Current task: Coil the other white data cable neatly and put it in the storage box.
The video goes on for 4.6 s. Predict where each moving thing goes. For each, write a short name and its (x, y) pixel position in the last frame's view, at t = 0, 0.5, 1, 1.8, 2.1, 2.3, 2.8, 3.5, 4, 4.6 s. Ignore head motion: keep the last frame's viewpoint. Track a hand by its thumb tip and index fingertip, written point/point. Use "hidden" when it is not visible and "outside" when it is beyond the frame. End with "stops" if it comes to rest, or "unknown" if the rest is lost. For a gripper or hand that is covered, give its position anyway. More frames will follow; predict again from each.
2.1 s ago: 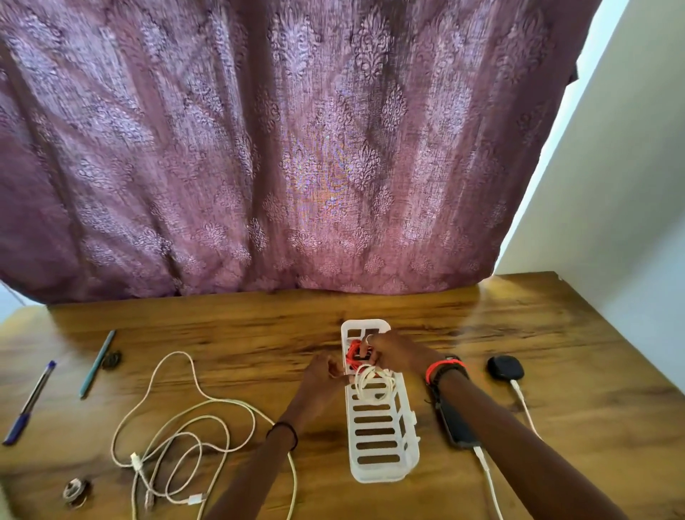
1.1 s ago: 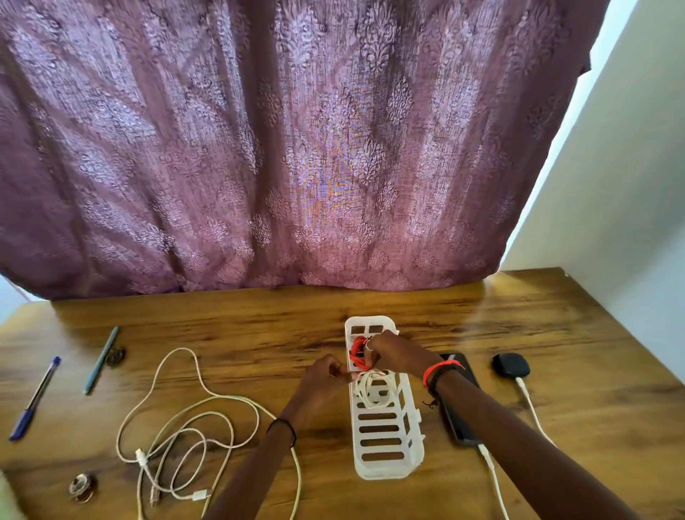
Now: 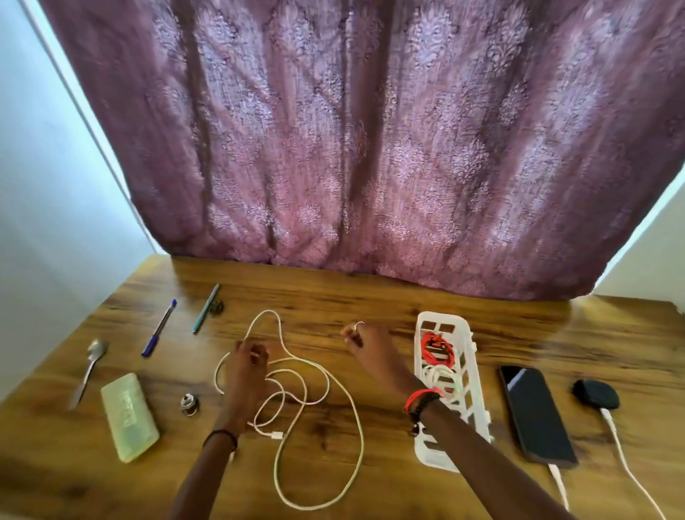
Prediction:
white data cable: (280, 370) (250, 367) (252, 338) (265, 278) (281, 266) (304, 258) (324, 269) (329, 224) (289, 286) (304, 266)
left hand: (260, 356)/(267, 353) (245, 343)/(244, 341) (260, 289)/(264, 294) (295, 238)/(308, 238) (313, 239)/(313, 255) (317, 249)/(318, 266) (303, 260)/(314, 267) (279, 228)/(295, 212) (299, 229)/(314, 235) (309, 246)/(322, 252)
right hand: (350, 337)/(343, 334) (268, 346)/(265, 347) (276, 286)/(279, 292) (316, 240)/(316, 230) (335, 226)/(337, 223) (353, 215)/(356, 213) (380, 206)/(380, 211) (379, 245)/(381, 243) (321, 241)/(305, 217) (343, 221)/(339, 215)

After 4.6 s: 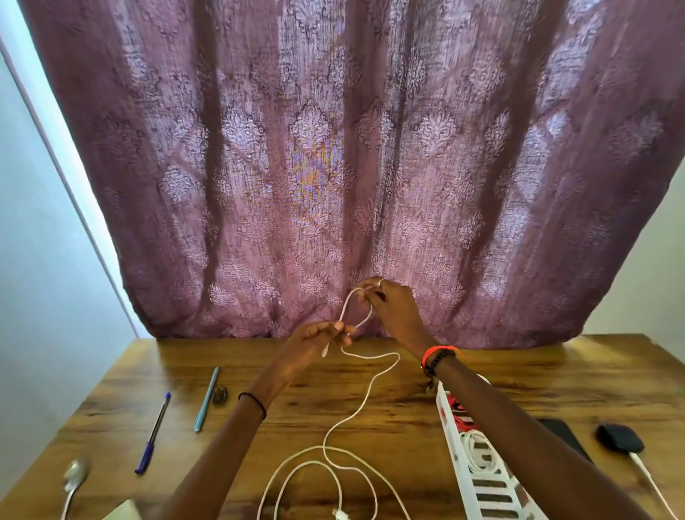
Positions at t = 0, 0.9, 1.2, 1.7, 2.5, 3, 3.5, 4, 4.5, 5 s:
white data cable: (359, 352) (354, 349) (349, 338) (344, 326) (352, 331) (351, 291) (345, 277) (351, 248) (363, 275) (357, 263)
left hand: (341, 324)/(355, 328) (334, 273)/(336, 257) (342, 297)/(352, 289) (353, 315)/(370, 300) (348, 301)/(363, 299) (346, 284)/(355, 268) (347, 265)/(351, 250) (344, 265)/(352, 238) (358, 288)/(379, 270) (356, 271)/(362, 253)
right hand: (366, 293)/(361, 288) (357, 324)/(346, 315) (362, 319)/(349, 306) (358, 299)/(359, 298) (369, 288)/(365, 284) (367, 290)/(360, 285) (359, 314)/(351, 312) (359, 276)/(362, 282) (371, 262)/(365, 261) (374, 234)/(371, 231)

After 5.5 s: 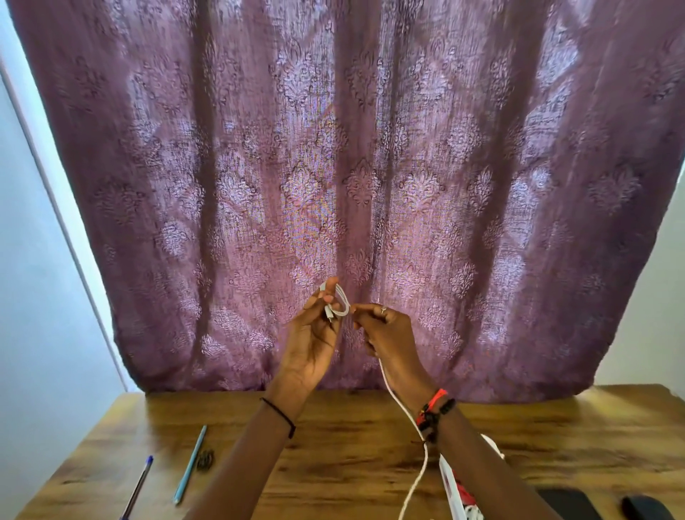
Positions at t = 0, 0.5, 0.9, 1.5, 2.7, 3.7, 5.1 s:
white data cable: (338, 303) (342, 292) (347, 313) (349, 330) (328, 308) (370, 361) (404, 379)
left hand: (331, 301)/(339, 286) (342, 296)/(355, 286) (339, 322)/(350, 306) (347, 336)/(364, 328) (326, 320)/(339, 313) (369, 374)/(377, 384) (410, 398)/(416, 394)
right hand: (354, 310)/(347, 310) (350, 330)/(351, 333) (363, 324)/(356, 319) (366, 315)/(362, 307) (332, 359)/(334, 361) (391, 325)/(384, 313) (415, 414)/(415, 405)

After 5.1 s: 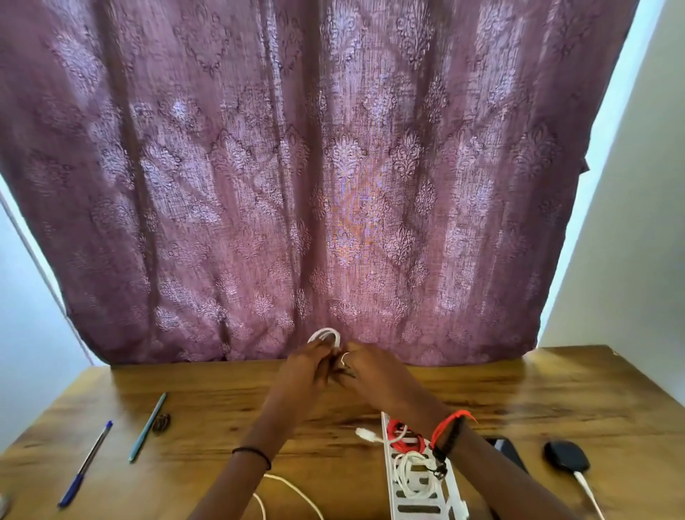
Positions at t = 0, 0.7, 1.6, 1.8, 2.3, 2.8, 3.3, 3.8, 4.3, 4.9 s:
white data cable: (326, 338) (332, 353) (289, 359) (289, 361) (273, 355) (275, 352) (280, 342) (284, 333) (290, 345) (294, 353)
left hand: (329, 354)/(339, 352) (330, 365)/(338, 369) (287, 362)/(300, 354) (285, 361)/(303, 355) (263, 355)/(280, 350) (264, 349)/(281, 350) (268, 343)/(274, 334) (271, 333)/(281, 323) (280, 351)/(289, 341) (286, 356)/(295, 355)
right hand: (333, 368)/(339, 362) (355, 342)/(364, 344) (289, 362)/(279, 346) (301, 351)/(289, 345) (282, 351)/(276, 332) (270, 360)/(274, 313) (306, 341)/(301, 347) (310, 329)/(307, 323) (298, 338)/(309, 335) (295, 348)/(300, 348)

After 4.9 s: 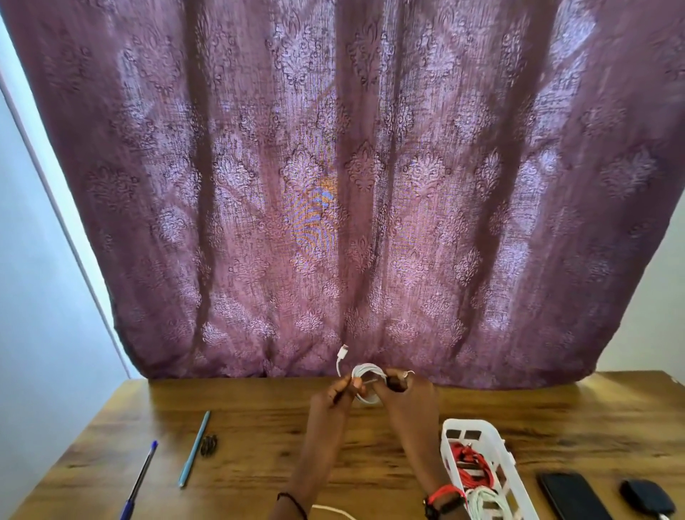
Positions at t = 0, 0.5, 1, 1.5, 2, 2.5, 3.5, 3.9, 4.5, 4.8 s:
white data cable: (368, 382) (359, 378) (368, 375) (361, 368) (373, 379) (358, 377) (369, 384) (366, 380) (370, 382) (371, 385)
left hand: (359, 384)/(370, 383) (343, 375)/(348, 369) (351, 375)/(358, 362) (351, 370)/(354, 374) (368, 389)/(376, 384) (353, 386)/(362, 381) (357, 394)/(362, 384) (358, 388)/(362, 387) (359, 389)/(374, 395) (364, 395)/(376, 394)
right hand: (370, 376)/(374, 376) (362, 383)/(376, 348) (365, 407)/(377, 351) (382, 387)/(389, 387) (392, 382)/(390, 375) (358, 388)/(360, 375) (365, 407)/(364, 371) (374, 385)/(375, 367) (381, 379)/(390, 375) (381, 380)/(382, 371)

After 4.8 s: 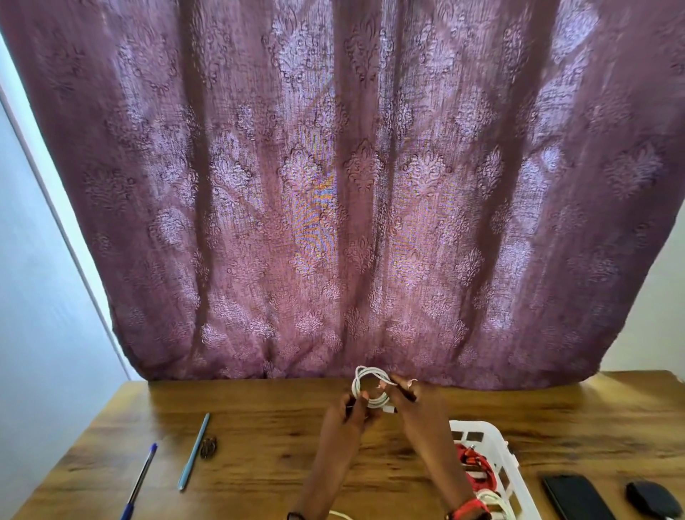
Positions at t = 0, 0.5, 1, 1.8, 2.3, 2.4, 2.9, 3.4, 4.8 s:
white data cable: (371, 387) (371, 388) (366, 393) (374, 403) (363, 391) (364, 394) (368, 406) (372, 398) (366, 381)
left hand: (365, 397)/(377, 396) (363, 394)/(373, 395) (354, 396)/(363, 402) (368, 412)/(375, 402) (358, 409)/(365, 395) (360, 410)/(366, 396) (363, 394)/(372, 377) (364, 388)/(374, 372) (356, 375)/(363, 362)
right hand: (382, 382)/(382, 372) (385, 385)/(386, 397) (398, 391)/(394, 388) (397, 403)/(388, 394) (359, 399)/(361, 398) (364, 397)/(365, 392) (369, 393)/(365, 391) (368, 387)/(359, 330) (389, 365)/(389, 367)

